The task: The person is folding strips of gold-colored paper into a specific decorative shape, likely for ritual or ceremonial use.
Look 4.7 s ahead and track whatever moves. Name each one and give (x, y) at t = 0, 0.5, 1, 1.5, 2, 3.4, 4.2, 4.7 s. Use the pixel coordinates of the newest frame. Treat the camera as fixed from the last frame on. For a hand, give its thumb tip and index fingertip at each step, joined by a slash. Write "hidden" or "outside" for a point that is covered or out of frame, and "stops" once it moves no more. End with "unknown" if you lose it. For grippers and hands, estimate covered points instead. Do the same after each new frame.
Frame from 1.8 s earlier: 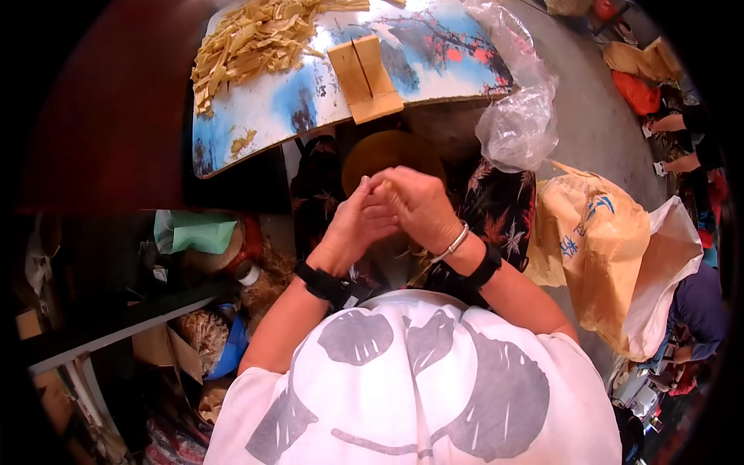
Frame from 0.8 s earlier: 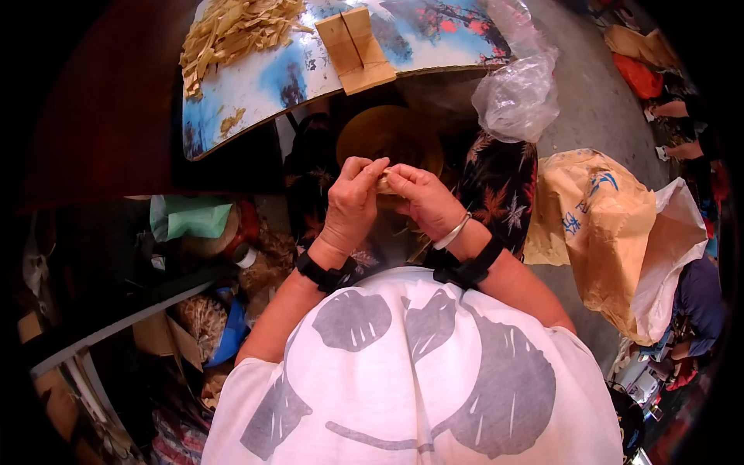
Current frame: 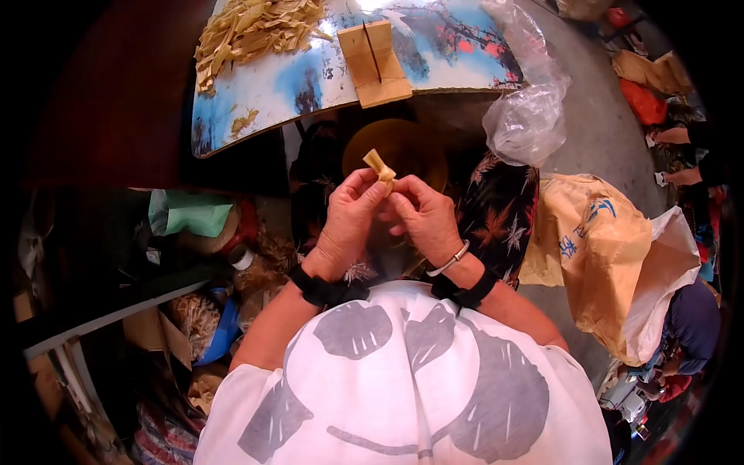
long golden-yellow strip: (380, 170) (397, 172) (393, 182) (391, 167) (372, 63) (381, 224) (381, 195) (377, 184)
left hand: (381, 182)/(383, 170) (385, 194)/(384, 189) (377, 189)/(382, 190) (378, 174)/(376, 177) (353, 67)/(349, 73) (381, 187)/(385, 179) (370, 198)/(382, 180) (376, 195)/(372, 188)
right hand: (390, 194)/(390, 192) (391, 174)/(394, 172) (401, 158)/(401, 165) (396, 156)/(398, 165) (392, 50)/(398, 59) (379, 211)/(374, 202) (383, 192)/(383, 193) (384, 183)/(376, 185)

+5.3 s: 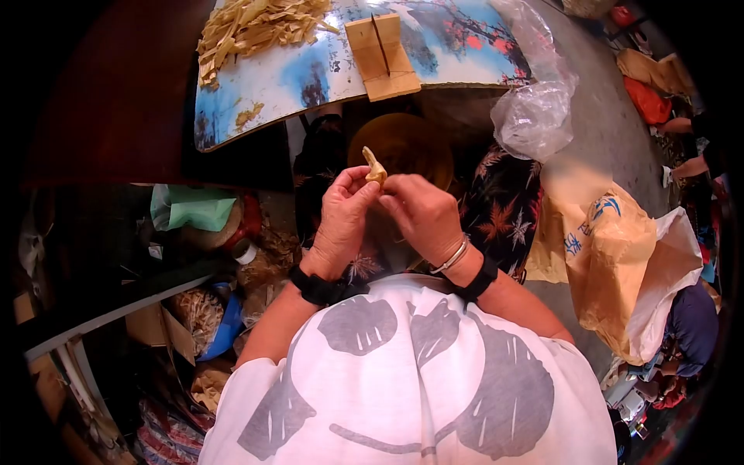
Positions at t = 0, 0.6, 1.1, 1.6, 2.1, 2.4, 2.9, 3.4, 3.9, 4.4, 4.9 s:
long golden-yellow strip: (374, 169) (393, 177) (383, 38) (343, 57) (390, 174) (389, 201) (390, 194) (390, 182) (375, 180) (384, 168) (391, 170)
left hand: (375, 182)/(370, 166) (378, 186)/(386, 192) (359, 44)/(360, 53) (337, 60)/(353, 62) (371, 162)/(380, 171) (388, 196)/(394, 190) (376, 181)/(386, 171) (374, 178)/(373, 176) (352, 167)/(356, 162) (386, 184)/(393, 177) (383, 187)/(385, 185)
right hand: (387, 197)/(392, 179) (402, 166)/(404, 165) (408, 29)/(411, 39) (417, 74)/(424, 74) (385, 170)/(384, 166) (400, 191)/(401, 184) (393, 177)/(385, 187) (401, 172)/(387, 180) (396, 191)/(396, 196) (391, 165)/(391, 159) (388, 164)/(394, 169)

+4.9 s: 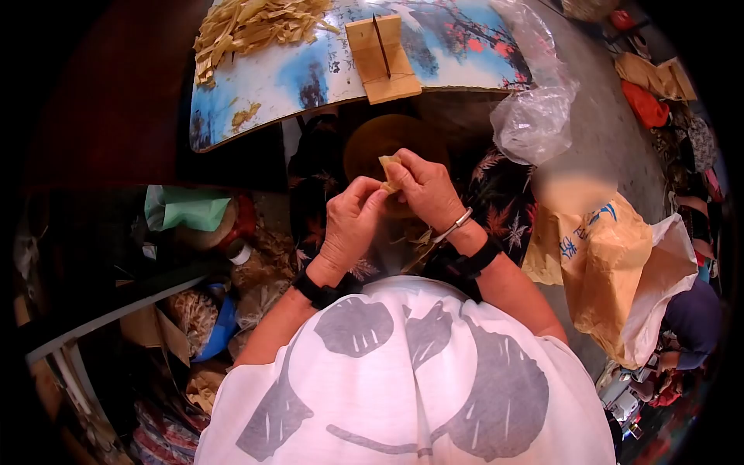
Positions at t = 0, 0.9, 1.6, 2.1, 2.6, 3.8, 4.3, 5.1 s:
long golden-yellow strip: (389, 174) (382, 38) (396, 136) (390, 201) (386, 195) (385, 183) (396, 188) (354, 46)
left hand: (381, 191)/(384, 189) (361, 41)/(358, 47) (393, 143)/(394, 134) (376, 199)/(384, 192) (379, 199)/(388, 182) (395, 201)/(401, 196) (380, 199)/(385, 216) (350, 45)/(355, 55)
right hand: (387, 169)/(392, 174) (406, 28)/(407, 33) (395, 134)/(392, 119) (390, 188)/(394, 183) (390, 192)/(391, 188) (391, 185)/(390, 186) (396, 164)/(405, 167) (408, 46)/(415, 48)

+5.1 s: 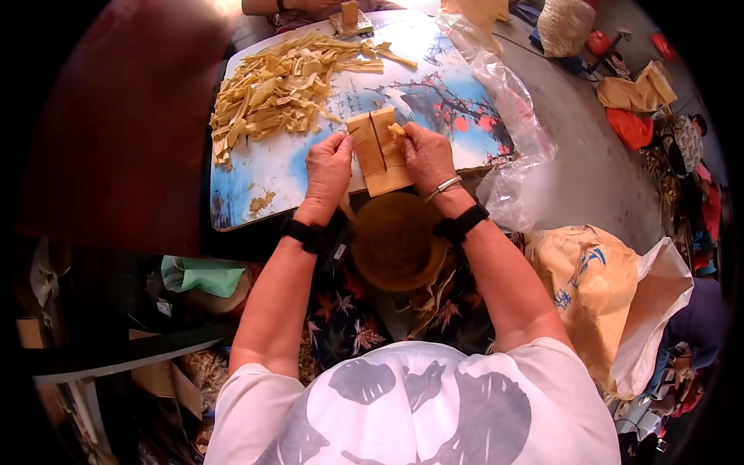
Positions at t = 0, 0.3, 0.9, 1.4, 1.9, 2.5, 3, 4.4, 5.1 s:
long golden-yellow strip: (353, 138) (365, 183) (395, 269) (390, 266) (364, 247) (382, 238) (412, 253) (357, 158) (401, 259)
left hand: (350, 139)/(355, 147) (361, 188)/(368, 180) (396, 275)/(399, 268) (375, 261)/(384, 247) (352, 244)/(350, 234) (384, 245)/(389, 235) (404, 261)/(407, 265) (358, 169)/(366, 167) (393, 269)/(396, 263)
right hand: (400, 136)/(407, 138) (410, 204)/(411, 198) (399, 303)/(398, 297) (392, 253)/(388, 260) (371, 241)/(362, 245) (400, 252)/(401, 250) (415, 233)/(414, 232) (414, 182)/(420, 178) (403, 284)/(407, 277)

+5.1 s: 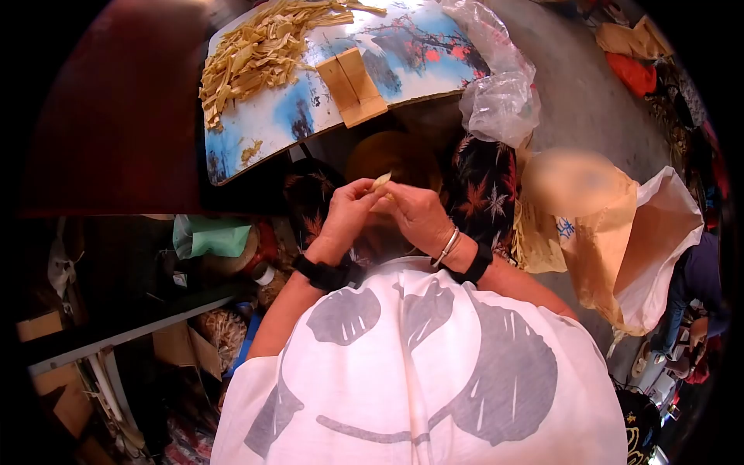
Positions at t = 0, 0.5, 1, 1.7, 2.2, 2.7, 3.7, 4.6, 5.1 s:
long golden-yellow strip: (381, 183) (379, 195) (373, 183) (359, 171) (384, 172) (355, 147) (344, 118) (388, 186) (383, 184)
left hand: (378, 196)/(381, 191) (367, 190)/(374, 175) (359, 181)/(358, 178) (369, 177)/(373, 171) (371, 194)/(379, 198) (346, 163)/(345, 163) (338, 120)/(346, 115) (371, 194)/(378, 188) (371, 183)/(382, 161)
right hand: (380, 202)/(385, 195) (377, 183)/(375, 191) (381, 177)/(371, 184) (378, 189)/(385, 182) (364, 187)/(369, 182) (359, 132)/(357, 138) (373, 132)/(383, 118) (393, 182)/(394, 179) (387, 169)/(385, 173)

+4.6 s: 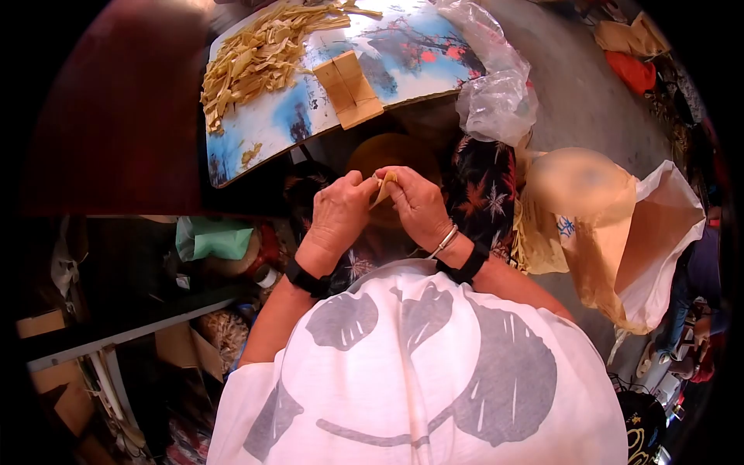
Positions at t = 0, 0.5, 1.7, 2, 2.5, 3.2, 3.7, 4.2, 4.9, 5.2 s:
long golden-yellow strip: (385, 186) (380, 184) (356, 165) (376, 170) (370, 174) (329, 88) (369, 141) (378, 192) (369, 183) (367, 171)
left hand: (368, 194)/(375, 188) (368, 183)/(378, 161) (361, 172)/(359, 160) (372, 185)/(369, 177) (355, 186)/(361, 184) (322, 89)/(329, 95) (364, 150)/(363, 145) (371, 189)/(376, 182) (362, 182)/(370, 163) (362, 177)/(361, 176)
right hand: (389, 181)/(390, 178) (383, 169)/(382, 174) (369, 193)/(378, 186) (382, 157)/(380, 162) (377, 160)/(377, 159) (368, 81)/(372, 77) (364, 139)/(364, 132) (381, 176)/(383, 171) (378, 173)/(367, 183) (370, 174)/(368, 176)

